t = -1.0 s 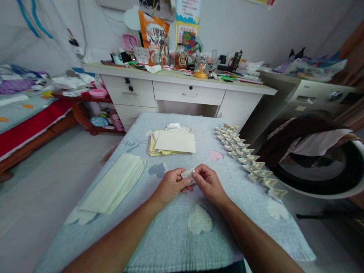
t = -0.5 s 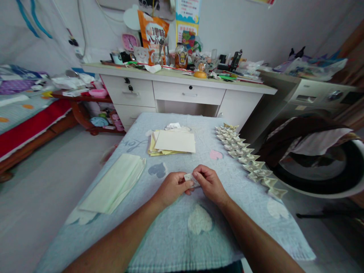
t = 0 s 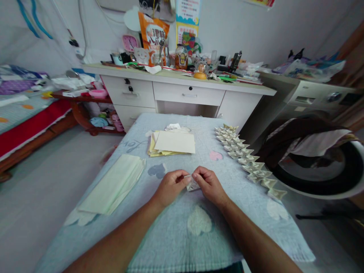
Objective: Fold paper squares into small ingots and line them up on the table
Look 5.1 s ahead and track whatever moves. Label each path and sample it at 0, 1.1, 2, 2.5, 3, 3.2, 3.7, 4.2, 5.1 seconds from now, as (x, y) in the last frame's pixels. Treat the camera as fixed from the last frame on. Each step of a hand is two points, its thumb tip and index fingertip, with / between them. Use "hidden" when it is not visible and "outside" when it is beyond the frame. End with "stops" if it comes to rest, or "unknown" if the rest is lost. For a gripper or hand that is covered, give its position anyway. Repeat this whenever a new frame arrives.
left hand: (192, 178)/(191, 182) (194, 187)/(192, 182) (188, 181)/(190, 176) (186, 184)/(189, 181) (187, 189)/(189, 185) (188, 185)/(188, 187) (186, 183)/(186, 186) (186, 182)/(183, 184) (183, 180)/(183, 184)
right hand: (193, 174)/(195, 181) (192, 175)/(194, 182) (193, 178)/(194, 180) (196, 181)/(192, 180) (195, 189)/(192, 184) (196, 186)/(191, 185) (195, 183)/(193, 183) (195, 180)/(194, 181) (194, 177)/(196, 181)

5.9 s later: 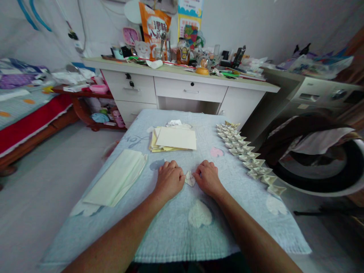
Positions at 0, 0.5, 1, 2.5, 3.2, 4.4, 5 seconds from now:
left hand: (183, 176)/(181, 179) (186, 171)/(192, 172) (188, 178)/(193, 174) (190, 176)/(191, 175) (193, 176)/(189, 175) (190, 173)/(190, 172) (186, 184)/(189, 184)
right hand: (194, 173)/(197, 176) (194, 174)/(197, 176) (199, 174)/(199, 173) (193, 176)/(195, 174) (193, 172)/(197, 180) (194, 174)/(195, 175) (198, 182)/(192, 182)

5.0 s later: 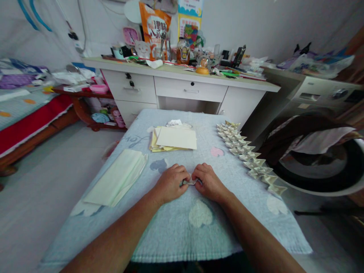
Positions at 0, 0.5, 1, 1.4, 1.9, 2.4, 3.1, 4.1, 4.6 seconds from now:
left hand: (186, 184)/(189, 184) (186, 184)/(186, 187) (186, 182)/(186, 186) (187, 183)/(184, 185) (187, 178)/(185, 182) (187, 178)/(184, 181) (186, 179)/(183, 180) (186, 180)/(193, 176) (186, 180)/(193, 175)
right hand: (198, 181)/(193, 181) (196, 181)/(195, 182) (197, 180)/(197, 181) (196, 179)/(196, 180) (195, 176)/(196, 179) (194, 175)/(196, 177) (193, 175)/(196, 177) (199, 175)/(198, 177) (198, 175)/(198, 176)

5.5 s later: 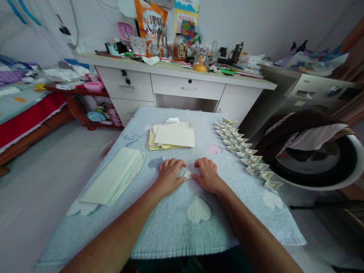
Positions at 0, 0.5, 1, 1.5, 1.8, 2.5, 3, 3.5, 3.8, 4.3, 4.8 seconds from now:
small folded cream paper: (187, 174) (189, 175) (188, 175) (187, 174) (187, 167) (188, 168) (190, 168) (190, 168) (191, 169) (193, 170) (194, 170)
left hand: (185, 178)/(185, 168) (185, 179)/(183, 174) (185, 178)/(184, 175) (189, 177)/(190, 174) (187, 169)/(187, 170) (188, 170)/(187, 172) (187, 170)/(187, 170) (188, 170)/(188, 171) (189, 171)/(189, 172) (189, 172)/(186, 176) (189, 173)/(187, 176)
right hand: (193, 175)/(195, 168) (196, 174)/(195, 167) (195, 175)/(194, 169) (192, 176)/(192, 176) (197, 172)/(197, 169) (196, 169)/(194, 171) (194, 170)/(193, 172) (194, 170)/(195, 174) (191, 171)/(193, 174) (192, 172)/(193, 170) (193, 171)/(195, 174)

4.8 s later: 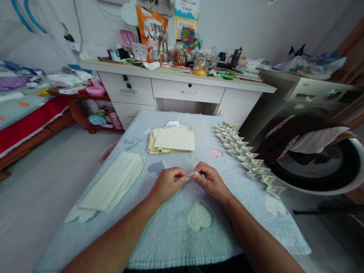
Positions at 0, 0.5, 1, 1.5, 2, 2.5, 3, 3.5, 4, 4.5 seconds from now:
left hand: (189, 178)/(187, 181) (190, 179)/(190, 173) (188, 176)/(188, 175) (188, 176)/(189, 175) (186, 173)/(187, 174) (191, 178)/(191, 173) (186, 173)/(185, 166) (194, 182)/(193, 173) (192, 178)/(191, 170) (186, 172)/(187, 167)
right hand: (193, 176)/(195, 179) (192, 176)/(194, 179) (195, 173)/(195, 175) (194, 175)/(194, 177) (195, 177)/(194, 168) (191, 177)/(192, 179) (191, 178)/(193, 179) (193, 176)/(196, 177) (192, 175)/(195, 169) (195, 179)/(186, 172)

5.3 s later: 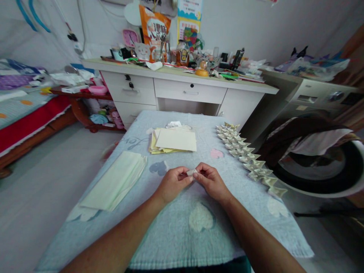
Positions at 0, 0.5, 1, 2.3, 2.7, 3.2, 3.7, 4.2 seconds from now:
small folded cream paper: (192, 174) (192, 175) (192, 178) (191, 182) stops
left hand: (195, 178)/(193, 176) (194, 179)/(190, 184) (193, 180)/(189, 185) (191, 182)/(193, 181) (189, 184)/(191, 184) stops
right hand: (194, 175)/(197, 177) (194, 174)/(194, 177) (193, 174)/(194, 177) (196, 183)/(192, 181) (195, 186)/(191, 183) (193, 186)/(189, 183) stops

